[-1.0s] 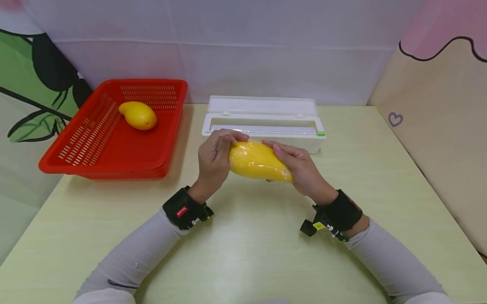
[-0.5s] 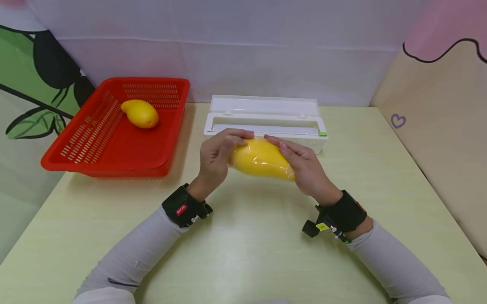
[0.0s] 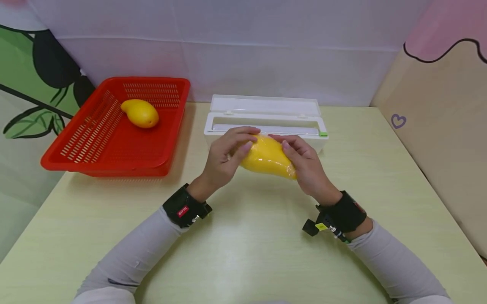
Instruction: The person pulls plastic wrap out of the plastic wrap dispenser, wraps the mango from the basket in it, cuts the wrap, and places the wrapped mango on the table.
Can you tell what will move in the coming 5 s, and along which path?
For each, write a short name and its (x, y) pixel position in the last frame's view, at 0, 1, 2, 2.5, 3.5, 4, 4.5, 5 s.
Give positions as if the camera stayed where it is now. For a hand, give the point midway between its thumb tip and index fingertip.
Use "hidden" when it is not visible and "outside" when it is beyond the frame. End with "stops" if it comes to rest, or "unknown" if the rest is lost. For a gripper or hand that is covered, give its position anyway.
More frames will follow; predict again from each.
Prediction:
yellow mango in plastic wrap: (267, 157) (267, 152) (262, 156) (266, 152) (282, 151) (283, 149) (303, 138) (374, 120)
left hand: (247, 143) (253, 138) (254, 140) (254, 145) (257, 144) (257, 143) (248, 131) (220, 115)
right hand: (272, 143) (266, 147) (263, 157) (267, 154) (288, 140) (287, 144) (308, 133) (376, 119)

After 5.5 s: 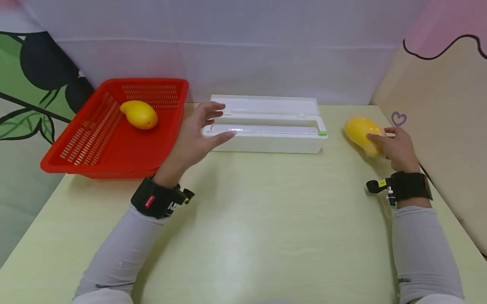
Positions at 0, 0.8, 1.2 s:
left hand: (221, 121) (219, 120) (213, 112)
right hand: (368, 132) (367, 132) (366, 115)

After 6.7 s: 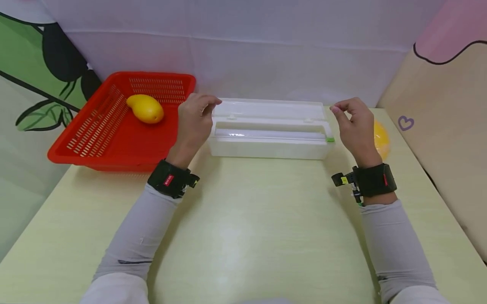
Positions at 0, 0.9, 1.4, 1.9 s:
left hand: (212, 102) (208, 94) (206, 90) (201, 89)
right hand: (326, 108) (333, 101) (338, 97) (339, 97)

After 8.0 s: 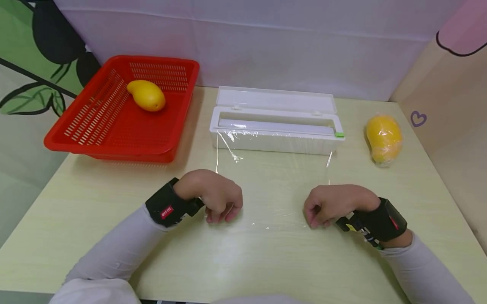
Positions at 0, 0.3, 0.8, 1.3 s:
left hand: (213, 219) (213, 219) (214, 219) (220, 188)
right hand: (307, 226) (310, 228) (309, 223) (305, 190)

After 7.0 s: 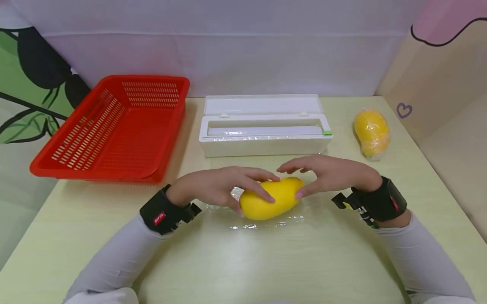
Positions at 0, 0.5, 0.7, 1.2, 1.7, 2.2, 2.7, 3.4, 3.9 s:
yellow mango: (272, 198) (272, 228) (270, 224) (273, 213) (272, 205) (271, 205) (271, 205) (269, 201) (269, 192)
clear plastic wrap sheet: (263, 182) (263, 182) (263, 182) (263, 182) (263, 182) (263, 182) (261, 182) (263, 175) (265, 169)
left hand: (252, 208) (251, 194) (259, 207) (254, 213) (252, 204) (208, 228) (210, 215) (230, 196) (229, 176)
right hand: (279, 182) (272, 207) (275, 206) (281, 199) (304, 209) (310, 222) (307, 211) (302, 194) (297, 179)

